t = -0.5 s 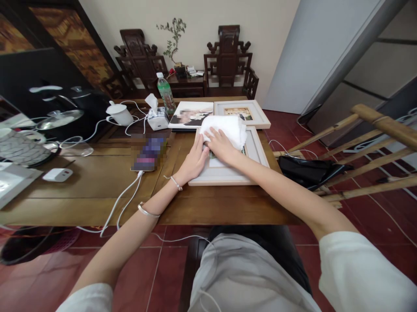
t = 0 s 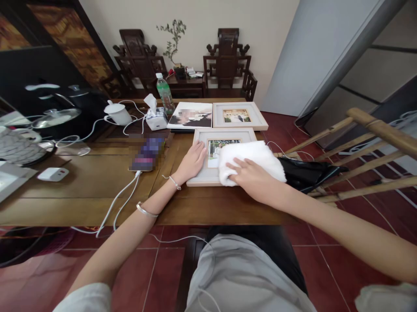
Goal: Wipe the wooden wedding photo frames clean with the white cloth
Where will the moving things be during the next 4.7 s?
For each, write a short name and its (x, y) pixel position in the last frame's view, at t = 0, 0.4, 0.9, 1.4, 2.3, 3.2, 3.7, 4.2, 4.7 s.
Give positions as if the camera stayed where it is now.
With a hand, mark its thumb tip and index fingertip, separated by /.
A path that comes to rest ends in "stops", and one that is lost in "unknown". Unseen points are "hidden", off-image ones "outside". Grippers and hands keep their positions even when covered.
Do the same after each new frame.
white folded cloth: (251, 161) (232, 164) (281, 166) (262, 131) (265, 131) (264, 134) (278, 169) (248, 127) (254, 163)
right hand: (239, 179)/(229, 179) (218, 180)/(212, 180) (258, 179)/(252, 176) (253, 140)/(243, 138) (259, 139)/(252, 142) (261, 145)/(248, 145) (278, 183)/(259, 186) (247, 142)/(233, 139) (253, 177)/(240, 182)

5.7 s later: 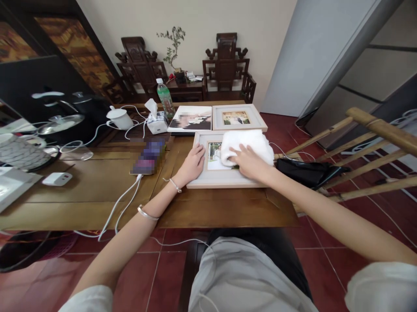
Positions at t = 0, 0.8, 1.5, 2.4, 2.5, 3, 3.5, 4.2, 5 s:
white folded cloth: (247, 148) (246, 138) (249, 173) (245, 150) (247, 157) (238, 158) (235, 143) (230, 144) (264, 161)
right hand: (243, 161)/(229, 160) (244, 150)/(228, 145) (251, 188)/(232, 193) (240, 165)/(224, 163) (243, 171)/(226, 171) (237, 174)/(217, 171) (234, 158)/(217, 156) (226, 161)/(212, 159) (254, 177)/(241, 180)

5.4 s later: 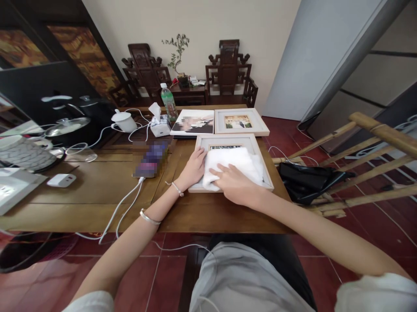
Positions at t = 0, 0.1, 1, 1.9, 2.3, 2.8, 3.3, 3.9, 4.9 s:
white folded cloth: (233, 166) (230, 167) (262, 139) (253, 136) (249, 151) (245, 160) (247, 156) (224, 160) (217, 177)
left hand: (203, 160)/(209, 153) (204, 160)/(208, 153) (205, 161)/(209, 153) (205, 161)/(209, 153) (206, 161)/(209, 153) (205, 161)/(209, 153) (205, 161)/(209, 153) (204, 152)/(206, 144) (200, 152)/(205, 149)
right hand: (225, 184)/(216, 185) (220, 184)/(212, 185) (258, 149)/(249, 151) (252, 149)/(236, 143) (246, 167)/(232, 165) (247, 176)/(225, 170) (244, 172)/(226, 170) (215, 175)/(205, 175) (201, 195)/(195, 190)

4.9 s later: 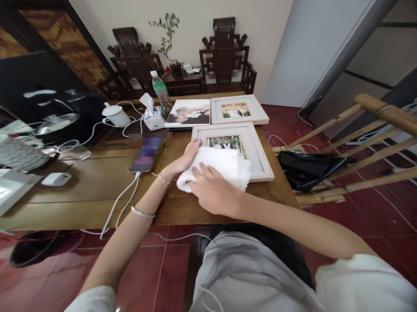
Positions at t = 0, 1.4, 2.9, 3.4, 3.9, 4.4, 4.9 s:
white folded cloth: (216, 168) (284, 165) (215, 123) (240, 120) (280, 153) (260, 131) (258, 151)
left hand: (197, 144)/(203, 140) (207, 153)/(205, 143) stops
right hand: (200, 187)/(193, 183) (268, 183)/(255, 184) (210, 136)/(202, 137) (234, 132)/(227, 134) (269, 168)/(261, 171) (251, 143)/(242, 141) (253, 166)/(240, 170)

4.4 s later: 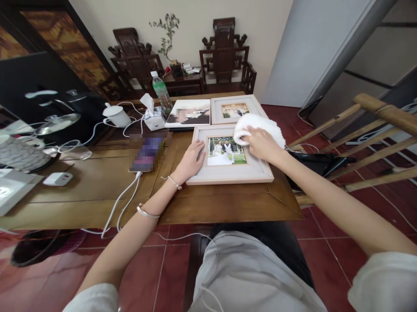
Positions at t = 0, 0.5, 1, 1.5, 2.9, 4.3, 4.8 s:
white folded cloth: (259, 131) (258, 151) (249, 140) (252, 150) (233, 166) (222, 139) (219, 140)
left hand: (204, 152)/(207, 144) (204, 152)/(207, 145) (203, 152)/(206, 146) (203, 152)/(208, 146) (203, 146)/(207, 142) (204, 145)/(204, 133) (204, 149)/(205, 132)
right hand: (251, 143)/(242, 141) (253, 166)/(240, 169) (249, 156)/(230, 154) (254, 166)/(235, 167) (230, 182)/(213, 182) (212, 155)/(203, 155) (207, 156)/(198, 156)

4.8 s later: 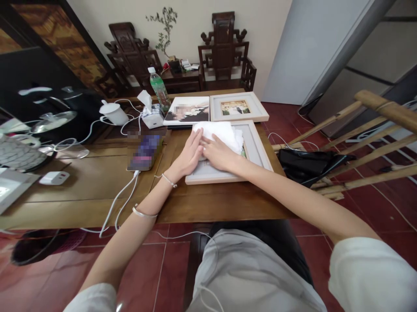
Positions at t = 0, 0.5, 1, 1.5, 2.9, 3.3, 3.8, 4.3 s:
white folded cloth: (218, 138) (219, 152) (221, 136) (249, 160) (272, 137) (268, 130) (275, 144) (280, 155)
left hand: (203, 147)/(204, 130) (201, 146)/(204, 132) (202, 146)/(203, 132) (205, 149)/(206, 142) (195, 153)/(208, 144) stops
right hand: (207, 155)/(197, 154) (212, 168)/(203, 173) (211, 153)/(204, 154) (241, 177)/(230, 181) (268, 150)/(255, 154) (267, 142)/(253, 143) (271, 160)/(257, 163) (280, 171)/(262, 176)

